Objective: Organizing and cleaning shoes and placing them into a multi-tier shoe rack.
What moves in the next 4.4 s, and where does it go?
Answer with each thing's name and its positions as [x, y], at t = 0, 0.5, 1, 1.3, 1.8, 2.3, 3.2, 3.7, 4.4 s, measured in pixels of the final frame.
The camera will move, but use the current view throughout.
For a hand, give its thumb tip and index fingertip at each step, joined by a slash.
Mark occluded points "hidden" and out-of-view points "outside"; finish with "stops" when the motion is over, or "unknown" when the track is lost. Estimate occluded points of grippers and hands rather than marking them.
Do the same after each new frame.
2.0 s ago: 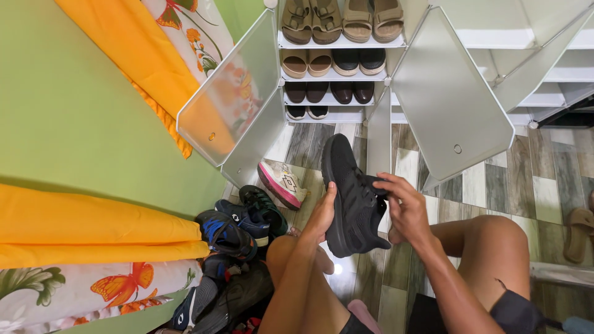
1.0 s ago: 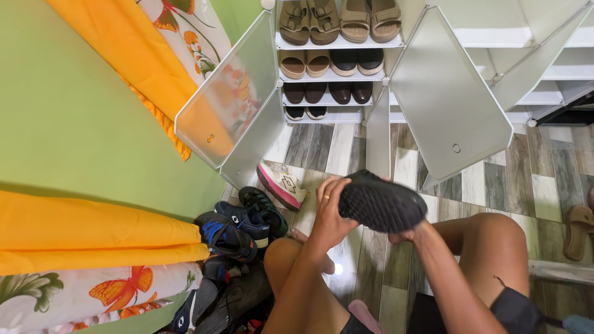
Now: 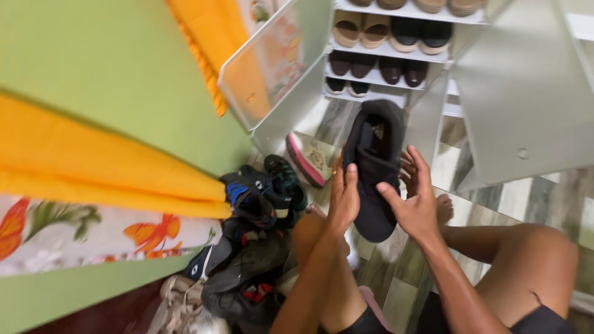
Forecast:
black knit sneaker: [375, 170] [273, 177] [247, 238] [244, 241] [275, 208] [275, 201] [266, 211] [265, 214] [262, 221]
dark grey sneaker with red tag: [249, 263] [249, 263] [249, 263] [249, 263] [249, 263] [221, 256] [128, 313] outside outside
dark grey sneaker with red tag: [241, 302] [241, 302] [241, 302] [241, 302] [209, 293] [200, 325] [200, 325] [200, 325] [221, 304]
left hand: [352, 166]/[348, 148] [247, 217]/[231, 194] [219, 298]/[211, 284] [246, 293]/[227, 283] [248, 289]/[233, 270] [280, 246]/[269, 225] [212, 272]/[163, 272] [262, 251]/[255, 232] [227, 273]/[207, 272]
right hand: [381, 184]/[410, 147] [286, 184]/[282, 164] [257, 240]/[251, 214] [255, 245]/[250, 220] [281, 212]/[281, 188] [281, 208]/[286, 183] [269, 216]/[271, 189] [269, 219]/[270, 192] [268, 227]/[268, 200]

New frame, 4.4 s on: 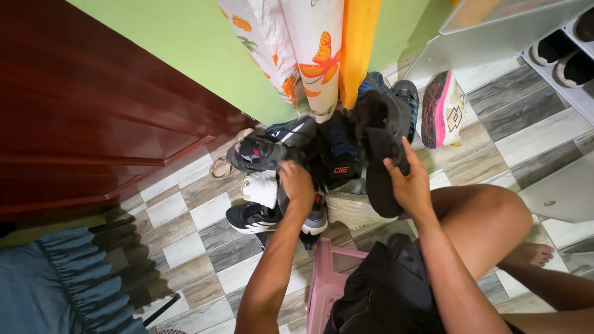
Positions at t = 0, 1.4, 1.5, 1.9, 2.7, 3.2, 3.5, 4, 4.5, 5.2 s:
black knit sneaker: [382, 153] [427, 139] [449, 142] [533, 177] outside outside outside outside outside outside
black knit sneaker: hidden [345, 168] [343, 167] [453, 172] outside outside outside outside outside [553, 170]
left hand: [311, 176]/[297, 164] [338, 149]/[339, 145] [363, 146]/[355, 137] [546, 201]/[569, 135] outside outside outside outside outside outside
right hand: [386, 162]/[403, 139] [430, 157]/[450, 136] [454, 159]/[479, 136] [534, 207]/[585, 179] outside outside outside outside outside [546, 228]/outside

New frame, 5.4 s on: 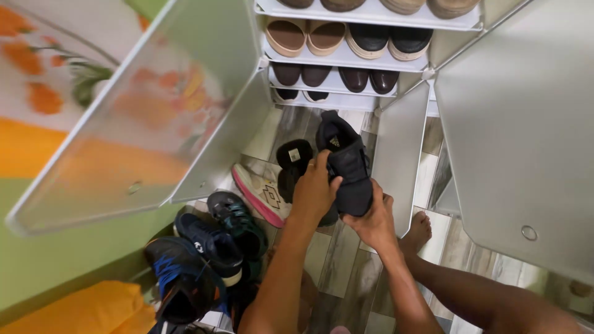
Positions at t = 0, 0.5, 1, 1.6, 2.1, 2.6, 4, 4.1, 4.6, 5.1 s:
black knit sneaker: [346, 164] [350, 133] [345, 127] [348, 126] [340, 124] [347, 116] stops
black knit sneaker: [302, 181] [310, 152] [307, 145] [299, 152] [306, 143] [308, 141] [349, 171] [348, 182] [350, 179] [350, 209]
left hand: [340, 178]/[328, 151] [334, 167]/[329, 150] [323, 168]/[322, 148] [322, 166]/[318, 150] [321, 170]/[323, 163] [320, 168]/[319, 160] [322, 179]/[323, 160] [328, 179]/[333, 156] [338, 200]/[351, 164] [347, 214]/[364, 198]
right hand: [345, 217]/[374, 177] [339, 164]/[362, 153] [336, 140]/[357, 127] [351, 135]/[360, 130] [339, 140]/[352, 119] [348, 122]/[357, 109] [372, 174]/[365, 165] [380, 187]/[357, 171] [362, 203]/[369, 191] [375, 227]/[381, 198]

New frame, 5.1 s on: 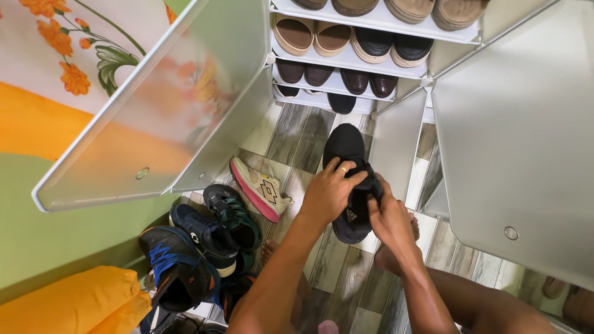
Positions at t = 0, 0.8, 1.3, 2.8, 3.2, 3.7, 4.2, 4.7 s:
black knit sneaker: [350, 183] [376, 158] [372, 171] [400, 184] [400, 183] [410, 181] [378, 182] [372, 168]
left hand: [347, 186]/[364, 172] [376, 173]/[384, 198] [364, 173]/[363, 176] [370, 193]/[375, 163] [364, 189]/[365, 164] [380, 200]/[377, 152] [349, 186]/[366, 162] [352, 176]/[366, 149]
right hand: [372, 200]/[379, 174] [370, 199]/[403, 171] [357, 214]/[391, 188] [426, 194]/[402, 182] [426, 194]/[408, 183] [428, 191]/[416, 183] [427, 199]/[411, 185] [381, 190]/[396, 180]

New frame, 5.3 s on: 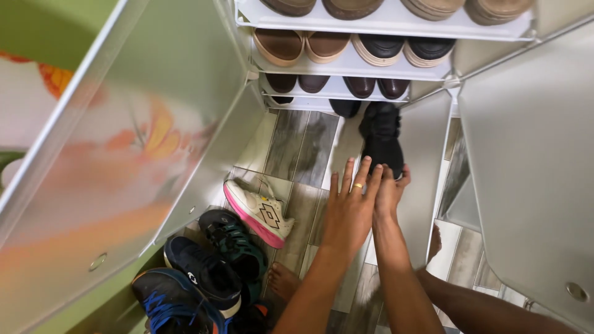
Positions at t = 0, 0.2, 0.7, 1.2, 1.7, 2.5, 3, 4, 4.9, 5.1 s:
black knit sneaker: [381, 139] [385, 138] [383, 126] [383, 115] [398, 109] [377, 123] [391, 133] [381, 136] stops
left hand: [368, 196]/[378, 166] [361, 195]/[368, 164] [358, 188]/[367, 154] [347, 193]/[365, 158] [346, 194]/[358, 160] [352, 194]/[364, 157] [357, 207]/[368, 168] [376, 191]/[375, 163] [371, 182]/[362, 151] [374, 182]/[360, 152]
right hand: [384, 167]/[403, 164] [385, 164]/[404, 160] [377, 160]/[394, 156] [381, 130]/[399, 127] [395, 111]/[410, 101] [373, 132]/[371, 133] [396, 131]/[397, 126] [369, 150]/[380, 154] [365, 160]/[377, 143] [361, 156]/[367, 151]

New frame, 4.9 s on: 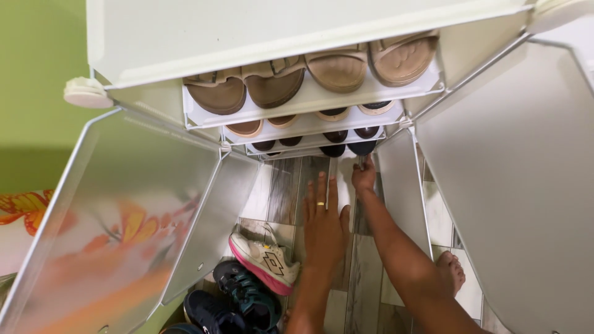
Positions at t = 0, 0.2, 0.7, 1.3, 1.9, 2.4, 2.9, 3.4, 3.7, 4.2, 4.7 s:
black knit sneaker: [332, 150] [332, 150] [332, 150] [332, 150] [332, 150] [332, 150] [332, 150] [344, 138] [331, 141] [333, 147] [328, 131]
black knit sneaker: [362, 148] [363, 147] [364, 146] [359, 133] [359, 133] [359, 133] [359, 133] [359, 133] [359, 133] [356, 142] [358, 127]
left hand: [346, 207]/[332, 177] [348, 209]/[330, 179] [336, 208]/[318, 179] [332, 199]/[318, 172] [298, 172]/[294, 159] [288, 154]/[276, 143] [306, 157]/[296, 137] [316, 150]/[310, 135] [325, 157]/[317, 140] [345, 159]/[338, 143] [292, 215]/[286, 197]
right hand: [358, 167]/[369, 148] [355, 162]/[361, 155] [356, 150]/[368, 138] [344, 142]/[342, 141] [318, 147]/[320, 139] [325, 130]/[316, 126] [343, 148]/[352, 144] [347, 136]/[354, 135] [353, 141]/[356, 143] [357, 140]/[360, 147] [293, 200]/[294, 196]

